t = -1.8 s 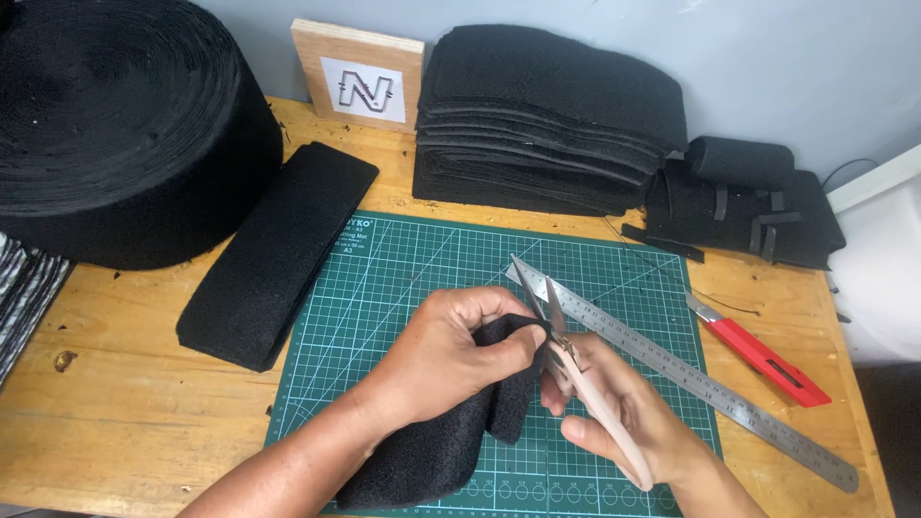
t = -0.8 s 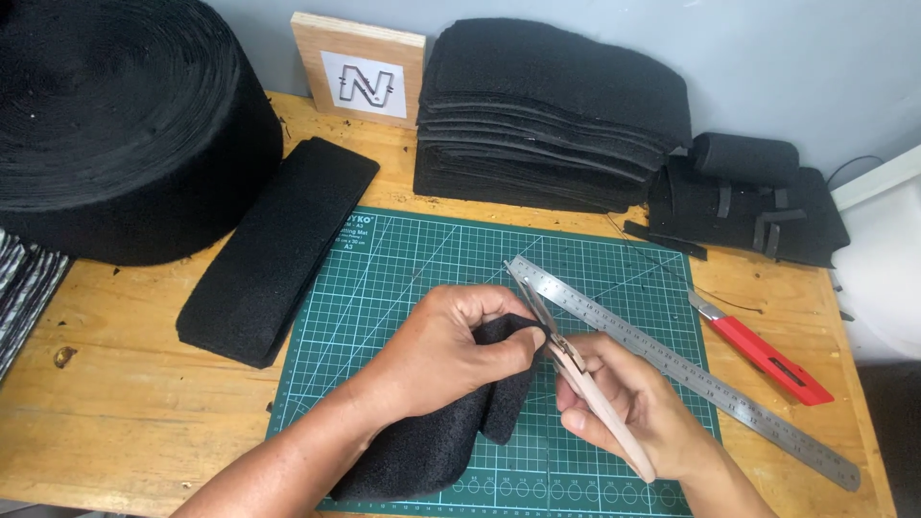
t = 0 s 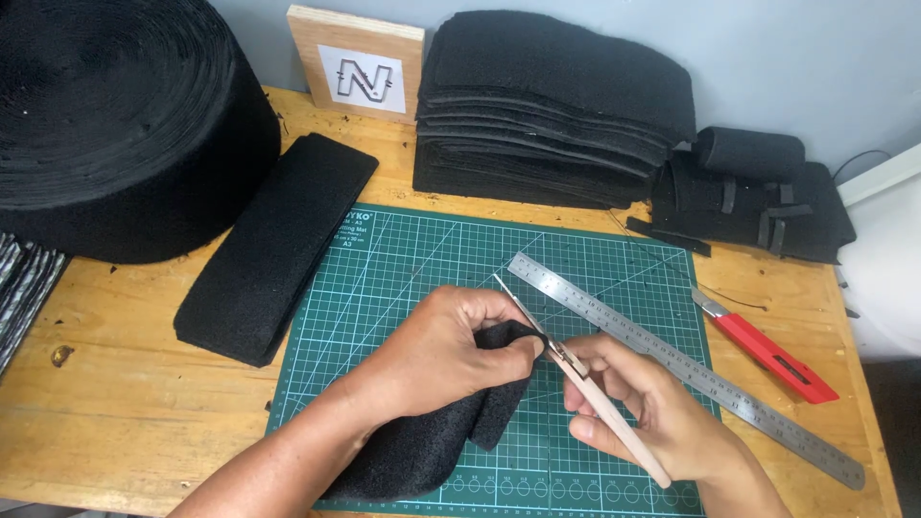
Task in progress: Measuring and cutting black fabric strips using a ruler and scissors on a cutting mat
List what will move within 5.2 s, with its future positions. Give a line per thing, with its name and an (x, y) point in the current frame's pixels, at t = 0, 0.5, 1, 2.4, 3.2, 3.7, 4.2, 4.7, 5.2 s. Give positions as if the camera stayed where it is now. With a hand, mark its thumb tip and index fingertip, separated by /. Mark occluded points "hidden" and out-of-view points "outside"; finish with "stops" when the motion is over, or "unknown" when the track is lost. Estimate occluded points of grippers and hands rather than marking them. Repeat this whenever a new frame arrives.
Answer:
scissors with pale pink handles: (574, 370) (576, 371) (604, 309) (690, 278) (679, 281) (593, 308) (575, 336) stops
black fabric strip: (432, 424) (430, 425) (441, 411) (533, 376) (532, 387) (486, 398) (471, 417) stops
left hand: (535, 346)/(541, 354) (537, 348)/(538, 358) (541, 331)/(529, 347) (511, 280)/(516, 260) (524, 288)/(530, 271) (532, 293)/(537, 287) (536, 304)/(538, 304) (541, 308)/(540, 314) (539, 310)/(536, 315)
right hand: (570, 427)/(553, 365) (570, 427)/(556, 363) (590, 366)/(575, 317) (620, 319)/(662, 263) (617, 320)/(662, 271) (562, 356)/(581, 306) (560, 396)/(551, 330) (559, 403)/(543, 336) (557, 403)/(546, 342)

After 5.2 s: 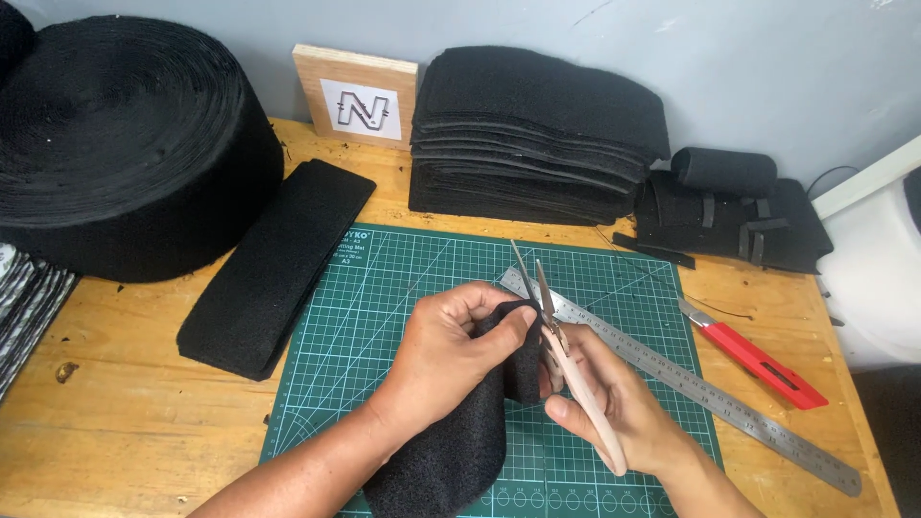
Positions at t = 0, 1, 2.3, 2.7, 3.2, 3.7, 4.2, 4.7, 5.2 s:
scissors with pale pink handles: (560, 347) (556, 346) (562, 354) (563, 357) (564, 362) (563, 363) stops
black fabric strip: (465, 424) (465, 419) (455, 424) (449, 424) (440, 424) (433, 426) stops
left hand: (528, 315)/(526, 321) (528, 316)/(523, 326) (531, 324)/(525, 336) (533, 330)/(527, 340) (532, 336)/(524, 343) (531, 341)/(526, 350) (528, 345)/(522, 353) stops
right hand: (548, 405)/(537, 350) (545, 399)/(536, 346) (555, 406)/(545, 351) (558, 411)/(547, 355) (557, 416)/(547, 354) (557, 417)/(542, 358) (556, 420)/(543, 361) (568, 429)/(545, 367) (561, 425)/(542, 362)

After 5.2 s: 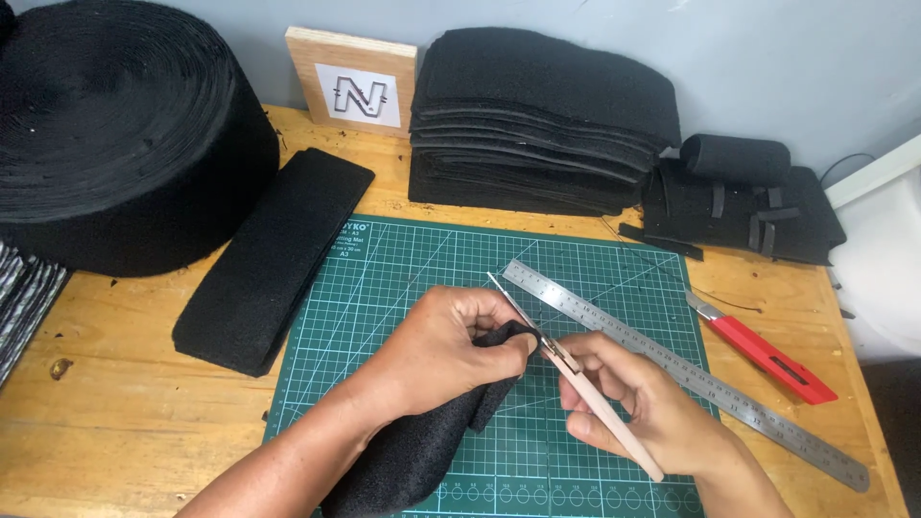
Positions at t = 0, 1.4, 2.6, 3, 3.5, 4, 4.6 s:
scissors with pale pink handles: (570, 367) (645, 293) (601, 309) (581, 342) (579, 353) stops
black fabric strip: (427, 424) (496, 408) (486, 411) (469, 414) stops
left hand: (531, 346)/(526, 349) (542, 323)/(551, 314) (537, 315)/(546, 310) (532, 313)/(539, 319) (536, 321)/(536, 331) (537, 328)/(536, 338) (537, 331)/(536, 344)
right hand: (565, 424)/(546, 359) (592, 347)/(617, 292) (567, 364)/(585, 304) (568, 396)/(560, 336) (568, 413)/(555, 346) (567, 398)/(555, 353) (569, 417)/(558, 356)

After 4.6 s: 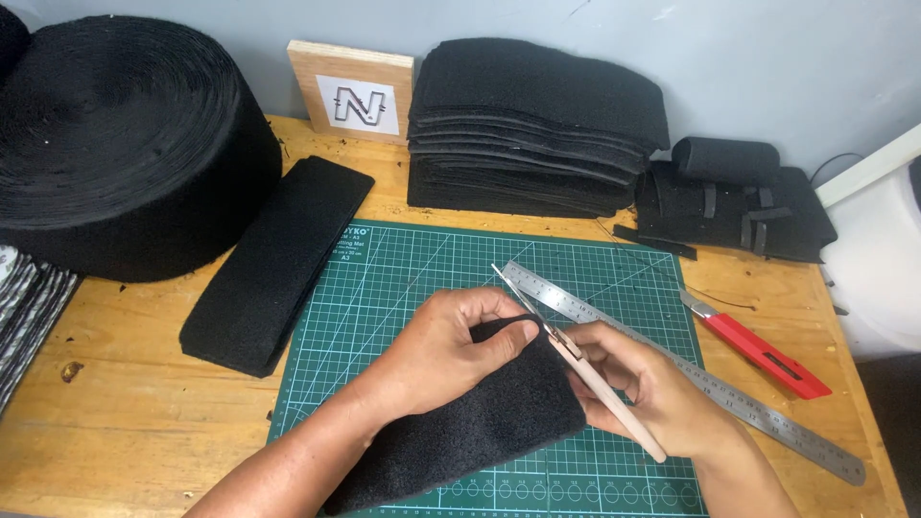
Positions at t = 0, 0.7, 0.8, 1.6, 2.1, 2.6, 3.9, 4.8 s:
scissors with pale pink handles: (573, 354) (569, 346) (584, 320) (580, 306) (625, 279) (643, 270) (612, 307) (568, 342)
black fabric strip: (468, 413) (466, 412) (472, 404) (497, 371) (527, 314) (538, 302) (490, 389) (461, 397)
left hand: (532, 328)/(532, 340) (530, 322)/(529, 334) (529, 312)/(529, 319) (473, 253)/(463, 244) (443, 229)/(435, 224) (462, 249)/(456, 196) (535, 314)/(535, 317) (527, 318)/(518, 322)
right hand: (567, 412)/(555, 353) (564, 399)/(554, 345) (574, 381)/(565, 321) (549, 369)/(560, 312) (583, 330)/(602, 279) (594, 318)/(620, 268) (569, 357)/(582, 303) (562, 402)/(548, 343)

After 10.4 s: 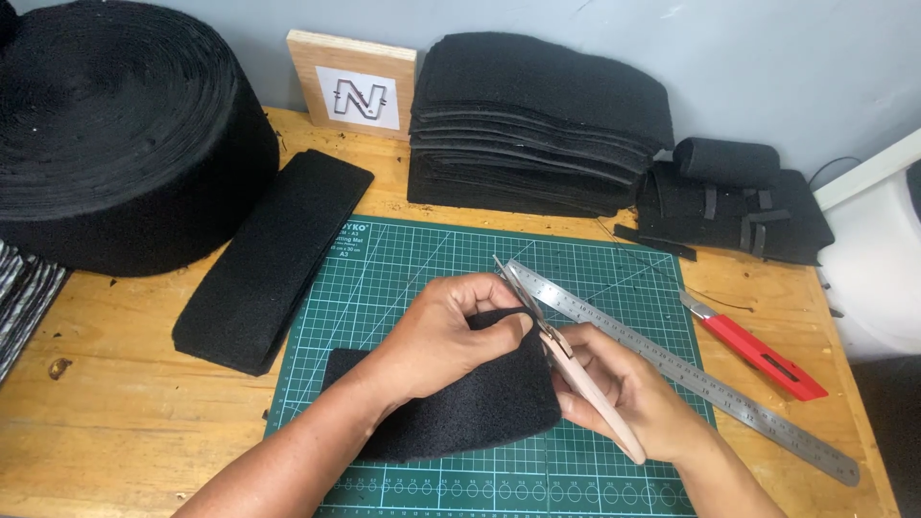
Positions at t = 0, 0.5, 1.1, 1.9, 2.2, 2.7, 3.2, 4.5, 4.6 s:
scissors with pale pink handles: (563, 351) (563, 352) (618, 293) (674, 272) (623, 284) (679, 259) (625, 306) (620, 273) (624, 272)
black fabric strip: (455, 400) (456, 399) (468, 386) (512, 388) (512, 299) (514, 284) (504, 407) (535, 449) (533, 450)
left hand: (527, 321)/(521, 327) (527, 319)/(522, 327) (526, 299)/(530, 295) (524, 326)/(528, 313) (471, 246)/(466, 235) (324, 176)/(457, 204) (510, 394)/(533, 366) (549, 407)/(577, 353) (550, 410)/(579, 347)
right hand: (556, 403)/(541, 352) (553, 400)/(539, 353) (574, 351)/(584, 294) (614, 314)/(654, 266) (578, 332)/(602, 281) (622, 309)/(649, 260) (589, 362)/(605, 298) (586, 311)/(616, 269) (587, 310)/(622, 269)

